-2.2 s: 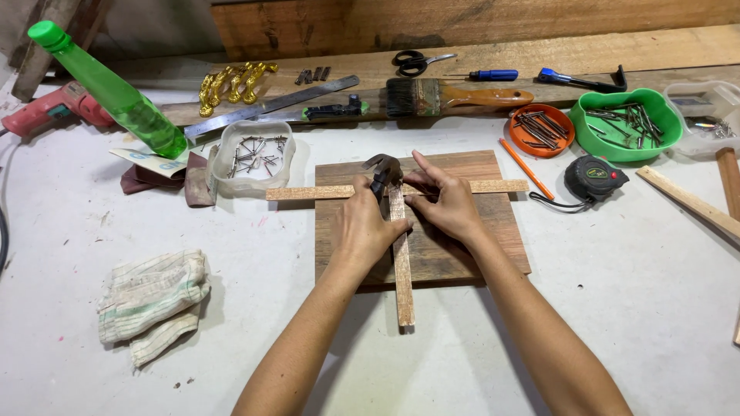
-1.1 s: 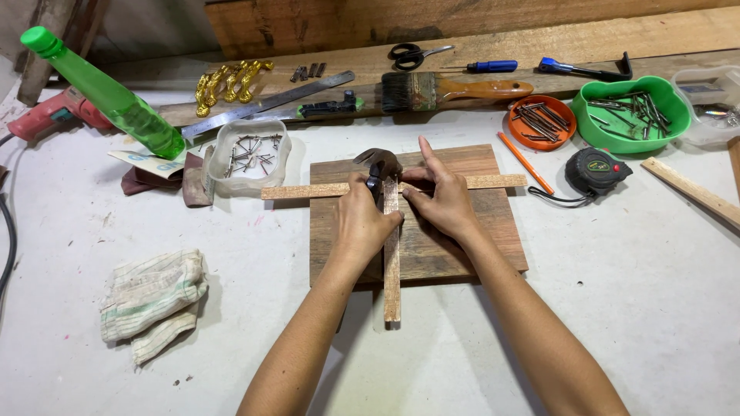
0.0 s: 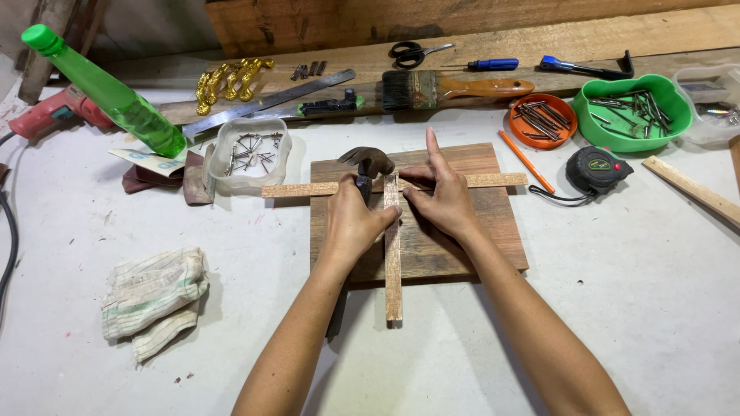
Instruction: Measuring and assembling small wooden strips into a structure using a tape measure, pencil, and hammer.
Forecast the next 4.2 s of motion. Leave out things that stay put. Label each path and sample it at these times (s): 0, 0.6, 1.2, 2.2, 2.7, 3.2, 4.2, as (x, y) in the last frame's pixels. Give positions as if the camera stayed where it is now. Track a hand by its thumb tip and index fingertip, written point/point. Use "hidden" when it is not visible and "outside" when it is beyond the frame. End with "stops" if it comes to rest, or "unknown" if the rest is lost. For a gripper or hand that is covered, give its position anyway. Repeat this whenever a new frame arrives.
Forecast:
claw hammer with black handle: (364, 181) (348, 181) (359, 181) (372, 170) (369, 156) (373, 168) (381, 175)
left hand: (395, 209)/(363, 185) (358, 192)/(351, 188) (365, 193)/(354, 183) (381, 178)/(367, 171) (379, 162)/(367, 163) (376, 178)/(364, 159) (379, 187)/(367, 173)
right hand: (403, 189)/(434, 127) (392, 187)/(393, 170) (392, 186)/(397, 176) (392, 188)/(401, 181) stops

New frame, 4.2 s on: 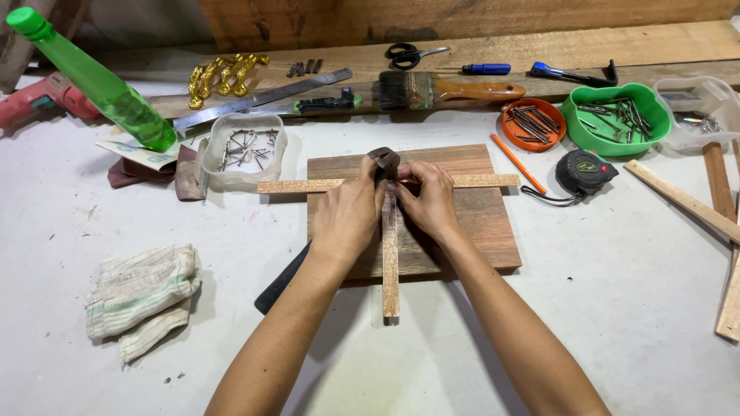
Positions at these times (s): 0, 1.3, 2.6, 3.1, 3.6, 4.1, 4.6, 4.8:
claw hammer with black handle: (380, 172) (367, 172) (355, 188) (361, 211) (360, 209) (377, 174) (374, 162) (376, 169)
left hand: (379, 184)/(366, 170) (371, 185)/(360, 158) (374, 201)/(364, 200) (381, 237)/(364, 223) (379, 229)/(358, 216) (383, 185)/(369, 179) (380, 173)/(366, 164) (382, 183)/(370, 172)

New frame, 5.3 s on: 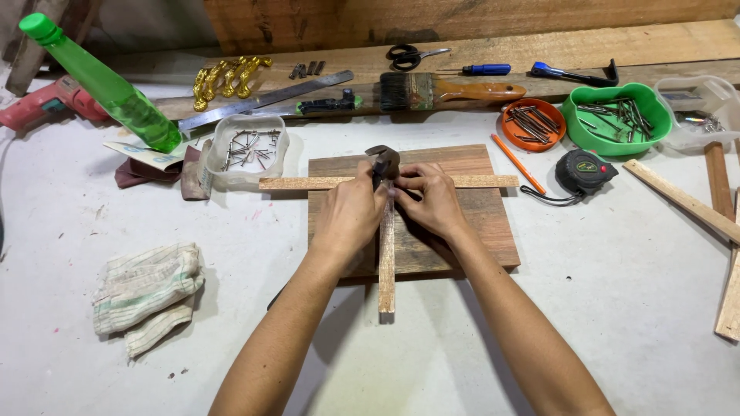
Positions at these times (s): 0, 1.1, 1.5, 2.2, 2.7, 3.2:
claw hammer with black handle: (379, 172) (362, 179) (369, 184) (377, 178) (373, 176) (365, 176)
left hand: (384, 186)/(369, 178) (371, 189)/(356, 179) (386, 209)/(359, 183) (388, 219)/(364, 183) (387, 217)/(361, 180) (377, 200)/(355, 179)
right hand: (392, 193)/(396, 184) (399, 193)/(394, 174) (398, 192)/(394, 174) (400, 188)/(401, 176) (398, 184)/(399, 170) (398, 186)/(399, 167)

